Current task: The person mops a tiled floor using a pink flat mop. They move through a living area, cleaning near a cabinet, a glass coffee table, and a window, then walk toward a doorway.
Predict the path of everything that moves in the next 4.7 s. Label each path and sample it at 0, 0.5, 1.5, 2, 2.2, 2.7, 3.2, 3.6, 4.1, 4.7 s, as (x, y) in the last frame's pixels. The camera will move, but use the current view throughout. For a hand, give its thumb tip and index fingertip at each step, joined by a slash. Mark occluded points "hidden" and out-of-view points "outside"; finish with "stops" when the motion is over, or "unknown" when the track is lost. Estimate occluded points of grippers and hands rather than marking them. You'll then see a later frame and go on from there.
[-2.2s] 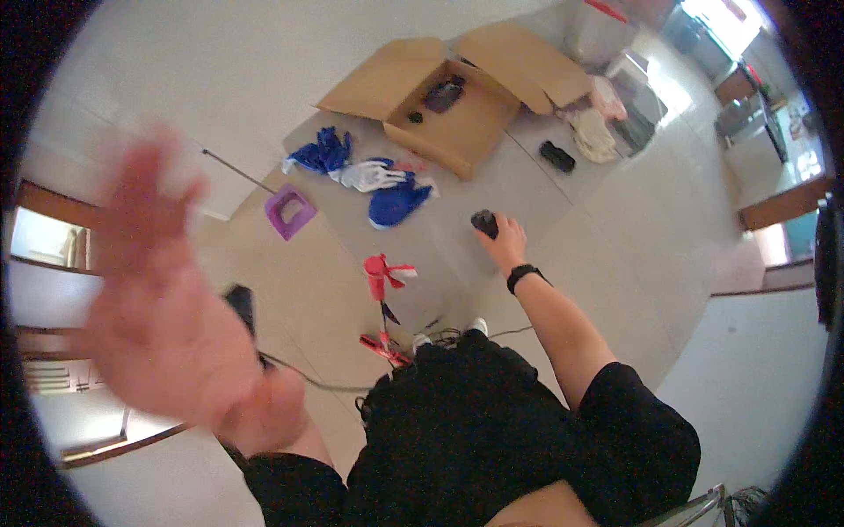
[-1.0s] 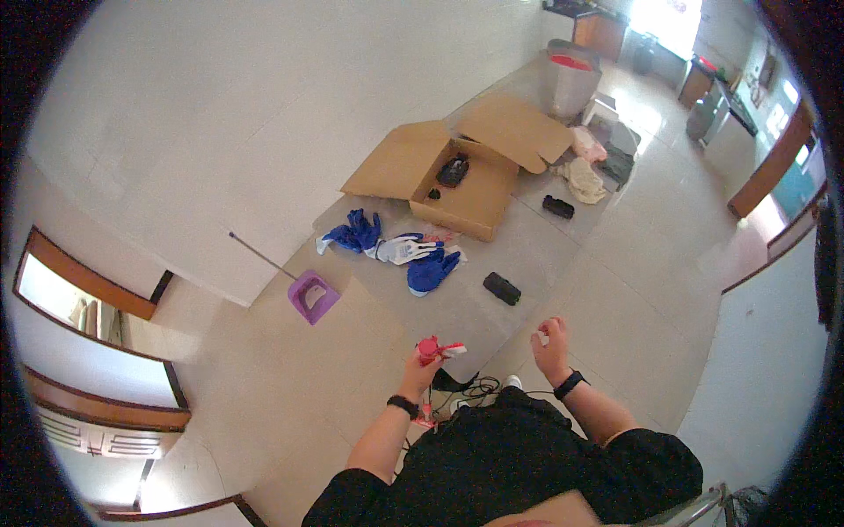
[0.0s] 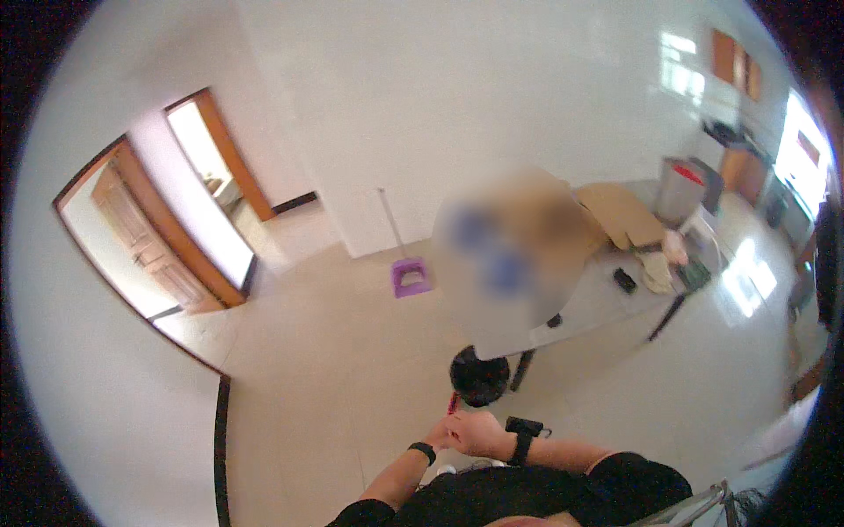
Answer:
pink flat mop: (452, 408) (350, 479) (239, 522) outside outside outside hidden hidden hidden hidden
left hand: (470, 434)/(470, 423) (369, 478)/(368, 469) outside outside outside outside outside unknown
right hand: (448, 437)/(450, 430) (327, 488)/(331, 484) (190, 500)/(193, 497) outside outside unknown

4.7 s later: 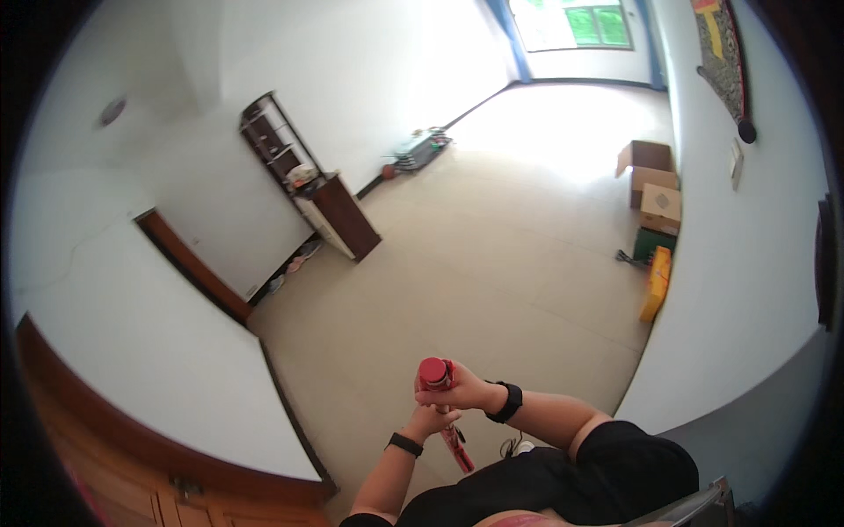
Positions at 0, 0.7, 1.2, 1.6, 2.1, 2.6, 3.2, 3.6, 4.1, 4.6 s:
pink flat mop: (446, 419) (544, 258) (560, 233) (539, 204) (500, 144) (464, 129) (441, 138) (407, 140) (367, 141) (350, 144)
left hand: (455, 413)/(452, 403) (358, 307)/(358, 309) (389, 222)/(389, 225) (418, 196)/(417, 198) (405, 194)/(403, 196) (392, 175)/(391, 178) (373, 191)/(372, 193) (362, 180)/(361, 182) (349, 179)/(347, 182) (342, 190)/(341, 193)
right hand: (418, 401)/(423, 392) (553, 240)/(559, 238) (588, 187)/(594, 189) (563, 156)/(568, 157) (516, 125)/(519, 123) (475, 107)/(476, 106) (442, 120)/(444, 119) (408, 131)/(409, 130) (369, 132)/(370, 130) (354, 135)/(354, 135)

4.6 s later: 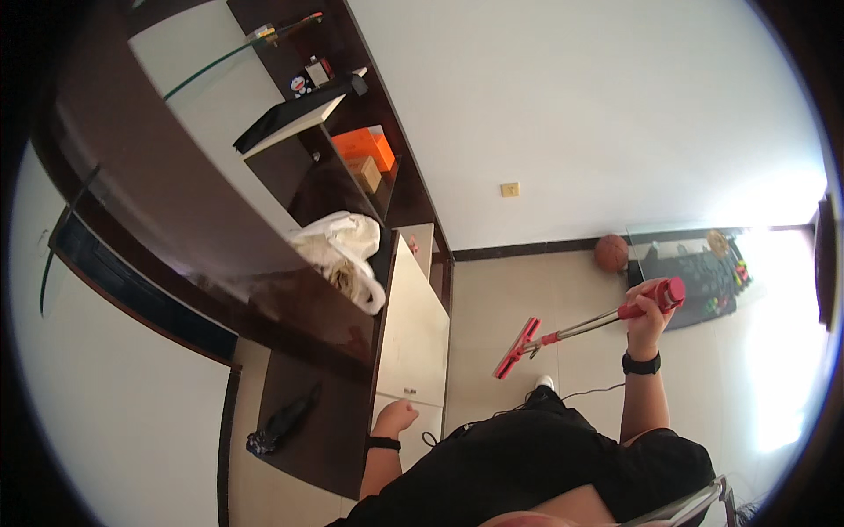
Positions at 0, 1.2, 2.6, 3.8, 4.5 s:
pink flat mop: (584, 327) (470, 166) (510, 194) (546, 224) (576, 219)
left hand: (414, 412)/(408, 411) (431, 276)/(422, 278) (517, 284)/(508, 294) (538, 253)/(529, 263) (552, 269)/(544, 280)
right hand: (641, 302)/(644, 293) (471, 147)/(474, 144) (532, 181)/(525, 190) (583, 215)/(582, 215) (604, 210)/(605, 208)

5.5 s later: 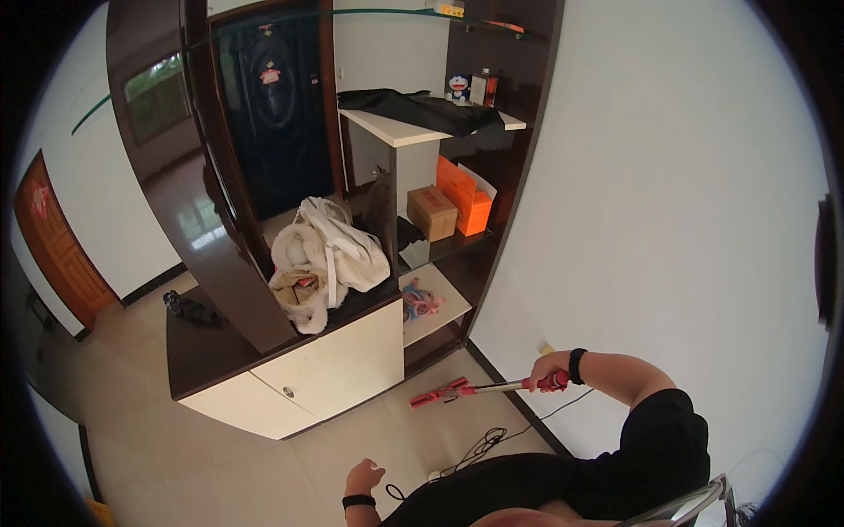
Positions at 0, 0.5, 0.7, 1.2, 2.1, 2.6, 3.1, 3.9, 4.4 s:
pink flat mop: (493, 389) (473, 409) (475, 414) (465, 399) (441, 351) (440, 338) (441, 335) (446, 336) (454, 337)
left hand: (383, 470)/(373, 467) (381, 470)/(372, 466) (390, 460)/(382, 456) (460, 432)/(455, 422) (493, 360)/(481, 349) (489, 340)/(477, 335) (486, 335)/(476, 336) (484, 339)/(478, 339) (482, 342)/(473, 340)
right hand: (529, 391)/(540, 390) (499, 432)/(508, 430) (503, 442)/(511, 441) (497, 411)/(485, 414) (487, 368)/(467, 374) (479, 354)/(457, 357) (478, 354)/(458, 358) (476, 355)/(459, 360) (469, 358)/(448, 361)

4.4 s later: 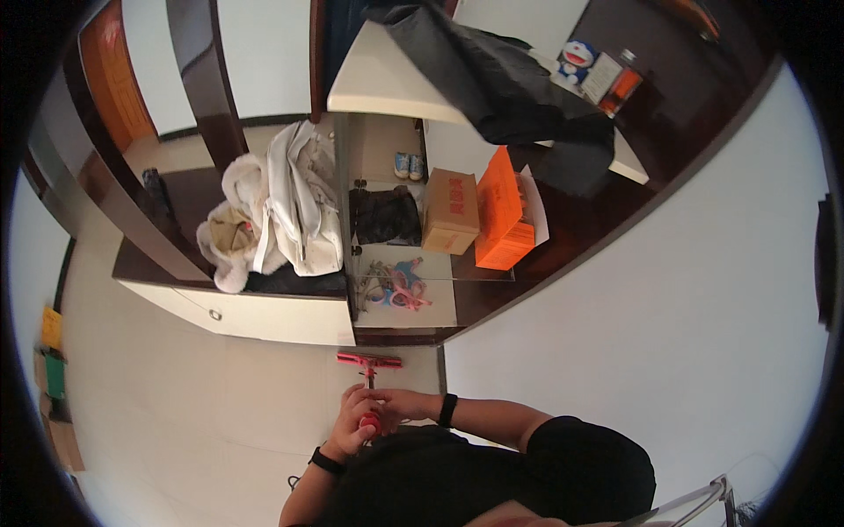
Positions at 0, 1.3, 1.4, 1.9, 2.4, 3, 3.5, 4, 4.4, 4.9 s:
pink flat mop: (371, 386) (393, 389) (395, 388) (384, 390) (376, 418) (362, 418) (377, 440) (381, 477) (382, 503) (369, 494)
left hand: (378, 429)/(381, 410) (362, 415)/(372, 401) (362, 414)/(373, 401) (367, 414)/(362, 389) (356, 405)/(366, 391) (374, 438)/(386, 433) (381, 463)/(388, 460) (378, 506)/(386, 501) outside outside/(386, 526)
right hand: (377, 412)/(358, 397) (371, 420)/(352, 398) (372, 420)/(352, 398) (374, 417)/(357, 392) (378, 406)/(360, 418) (379, 466)/(387, 453) (383, 496)/(386, 482) outside/(392, 523) outside/(398, 526) outside/(391, 515)

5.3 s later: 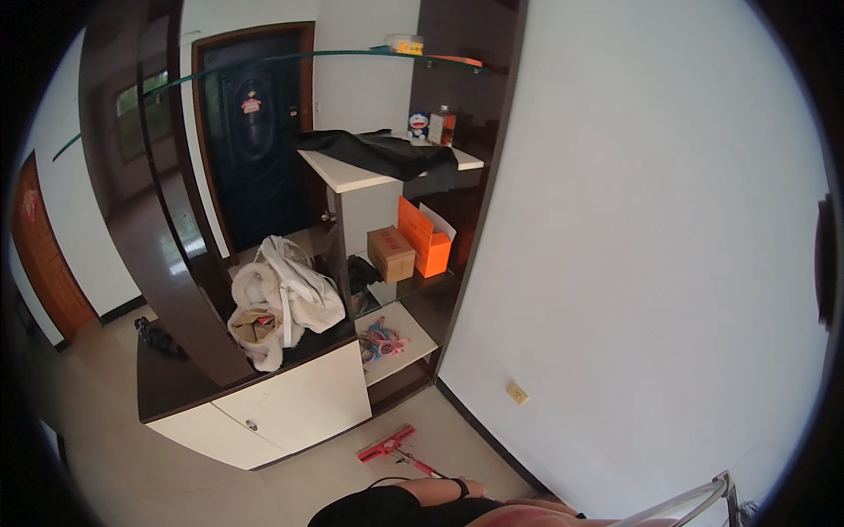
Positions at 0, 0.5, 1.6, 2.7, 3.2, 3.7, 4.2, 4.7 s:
pink flat mop: (425, 468) (394, 458) (401, 452) (404, 472) (464, 514) outside outside (401, 505)
left hand: (480, 504)/(477, 501) (428, 488)/(432, 486) (430, 473)/(431, 473) (422, 497)/(423, 496) outside/(477, 526) outside outside outside/(414, 526)

